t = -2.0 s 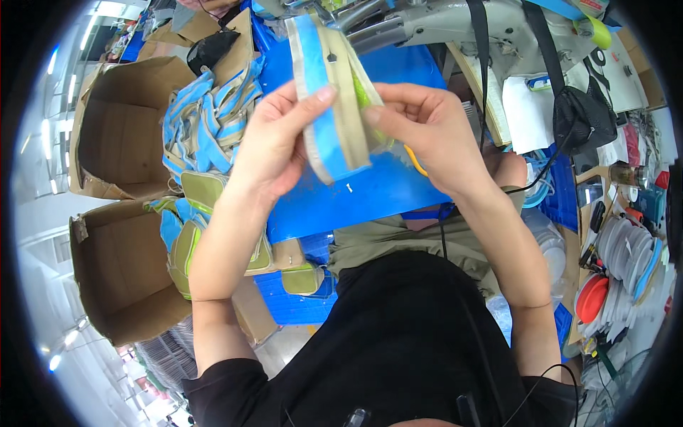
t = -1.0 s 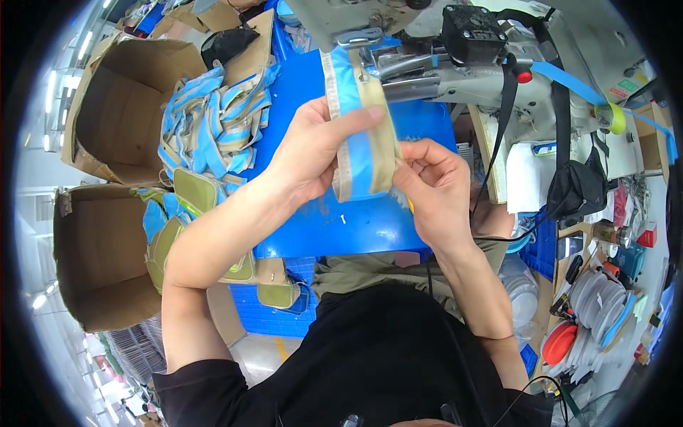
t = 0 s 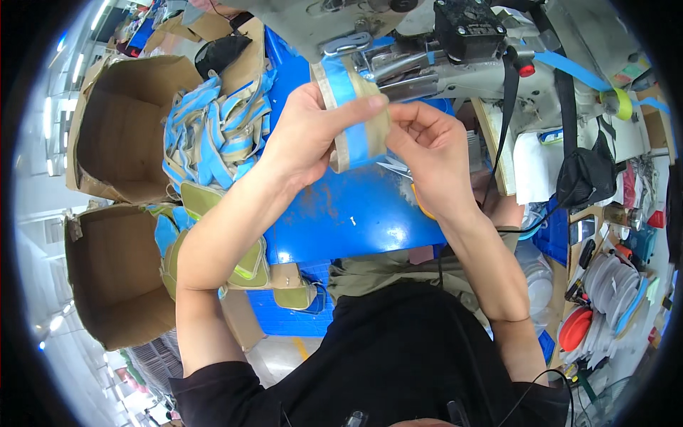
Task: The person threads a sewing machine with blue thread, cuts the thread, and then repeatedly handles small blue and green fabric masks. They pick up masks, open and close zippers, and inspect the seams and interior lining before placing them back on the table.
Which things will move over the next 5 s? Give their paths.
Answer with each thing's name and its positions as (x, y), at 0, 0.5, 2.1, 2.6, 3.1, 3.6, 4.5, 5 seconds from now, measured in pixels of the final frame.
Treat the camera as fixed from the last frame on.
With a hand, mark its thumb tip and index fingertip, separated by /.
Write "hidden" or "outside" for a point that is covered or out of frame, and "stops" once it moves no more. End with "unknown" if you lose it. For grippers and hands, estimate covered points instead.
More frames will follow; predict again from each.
blue and olive zippered fabric pouch: (352, 111) (340, 103) (344, 110) (351, 108) (352, 117) (355, 117) (353, 95) (348, 93)
left hand: (378, 101)/(374, 94) (347, 92)/(356, 86) (351, 94)/(355, 84) (372, 105)/(366, 86) (353, 92)/(355, 81) (375, 101)/(370, 93) (377, 85)/(372, 70) (381, 109)/(381, 98)
right hand: (385, 127)/(378, 114) (371, 123)/(378, 102) (370, 125)/(376, 105) (375, 130)/(376, 109) (376, 124)/(372, 104) (383, 146)/(377, 123) (390, 110)/(388, 91) (413, 117)/(410, 99)

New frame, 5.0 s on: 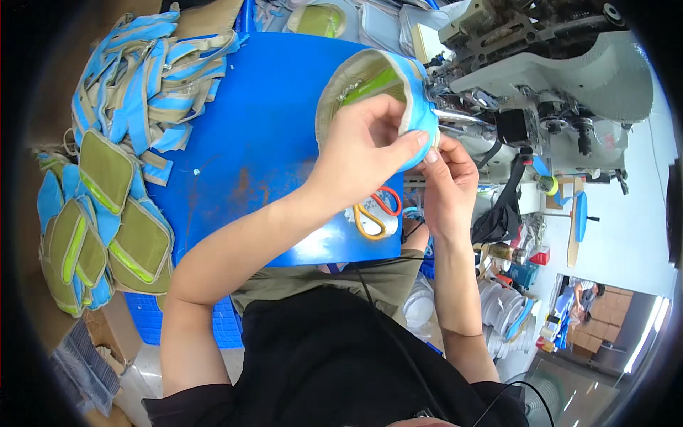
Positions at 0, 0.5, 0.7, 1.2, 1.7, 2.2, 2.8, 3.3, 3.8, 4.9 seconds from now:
blue and olive zippered fabric pouch: (379, 104) (383, 127) (388, 131) (394, 125) (391, 123) (392, 118) (388, 127) (388, 112) (379, 117) (384, 120)
left hand: (424, 139)/(419, 127) (385, 101)/(394, 108) (393, 107)/(396, 111) (415, 138)/(405, 129) (421, 143)/(408, 129) (412, 132)/(402, 109) (404, 122)/(397, 99) (402, 131)/(395, 104) (400, 130)/(395, 102) (414, 122)/(404, 95)
right hand: (428, 152)/(426, 135) (406, 147)/(410, 128) (406, 149)/(411, 129) (397, 150)/(404, 133) (396, 153)/(402, 138) (400, 145)/(409, 131) (399, 139)/(406, 127) (384, 144)/(402, 130) (363, 142)/(383, 133) (374, 145)/(392, 126)

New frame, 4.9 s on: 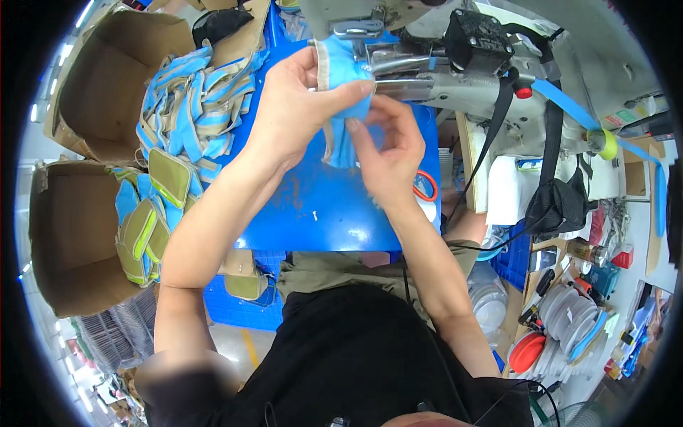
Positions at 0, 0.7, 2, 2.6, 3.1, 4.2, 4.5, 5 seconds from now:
blue and olive zippered fabric pouch: (345, 96) (346, 105) (345, 123) (338, 131) (355, 124) (342, 131) (338, 128) (327, 86)
left hand: (366, 88)/(356, 65) (361, 82)/(352, 58) (352, 93)/(346, 78) (351, 84)/(339, 70) (356, 107)/(339, 76) (334, 32)/(344, 28) (332, 33)/(342, 26) (327, 3)/(340, 7)
right hand: (351, 123)/(365, 100) (353, 114)/(364, 101) (359, 118)/(364, 105) (366, 102)/(365, 92) (517, 87)/(496, 90) (373, 102)/(356, 92) (373, 109)/(356, 97) (373, 96)/(371, 88)

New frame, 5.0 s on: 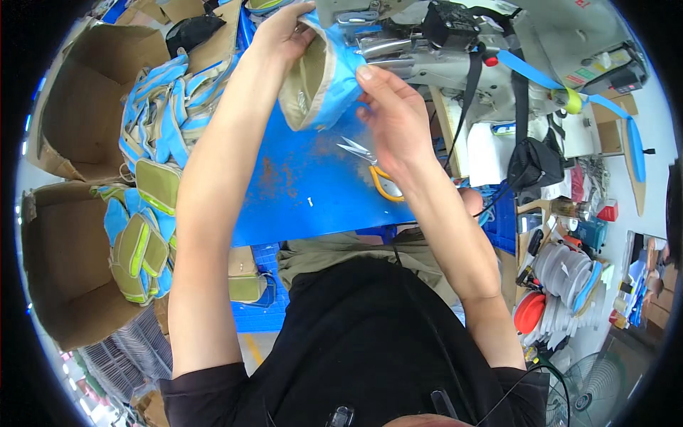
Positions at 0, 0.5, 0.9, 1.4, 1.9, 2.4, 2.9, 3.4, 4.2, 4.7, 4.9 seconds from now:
blue and olive zippered fabric pouch: (318, 75) (343, 68) (328, 67) (312, 156) (308, 162) (299, 159) (305, 173) (329, 189) (351, 259) (352, 274) (344, 267)
scissors with red and yellow handles: (379, 169) (379, 169) (379, 169) (385, 171) (393, 182) (352, 161) (384, 159) (389, 149) stops
left hand: (311, 1)/(321, 4) (341, 44)/(350, 56) (323, 86)/(326, 89) (257, 131)/(280, 124) (254, 136)/(275, 131) (267, 127)/(281, 122) (289, 132)/(287, 116) (295, 147)/(300, 138) (328, 271)/(340, 249) (322, 256)/(347, 256) (307, 257)/(332, 252)

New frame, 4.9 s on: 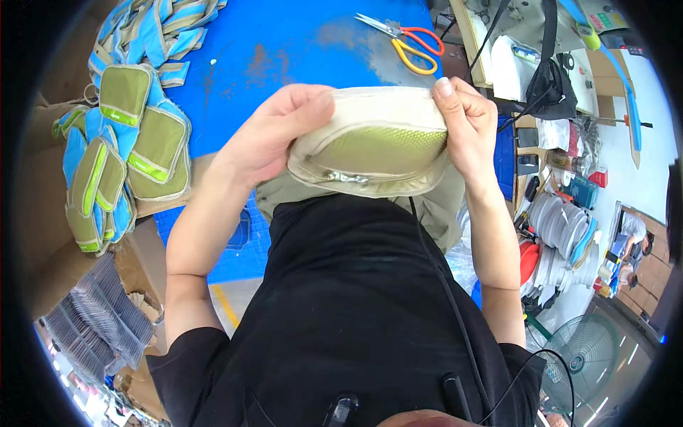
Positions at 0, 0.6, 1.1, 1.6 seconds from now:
blue and olive zippered fabric pouch: (369, 141) (393, 117) (407, 142) (395, 133)
left hand: (327, 104)/(357, 112) (365, 101)/(363, 82) (359, 132)/(389, 132) (358, 104)/(383, 125)
right hand: (432, 87)/(432, 112) (406, 88)/(413, 113) (437, 90)/(453, 119) (428, 90)/(444, 119)

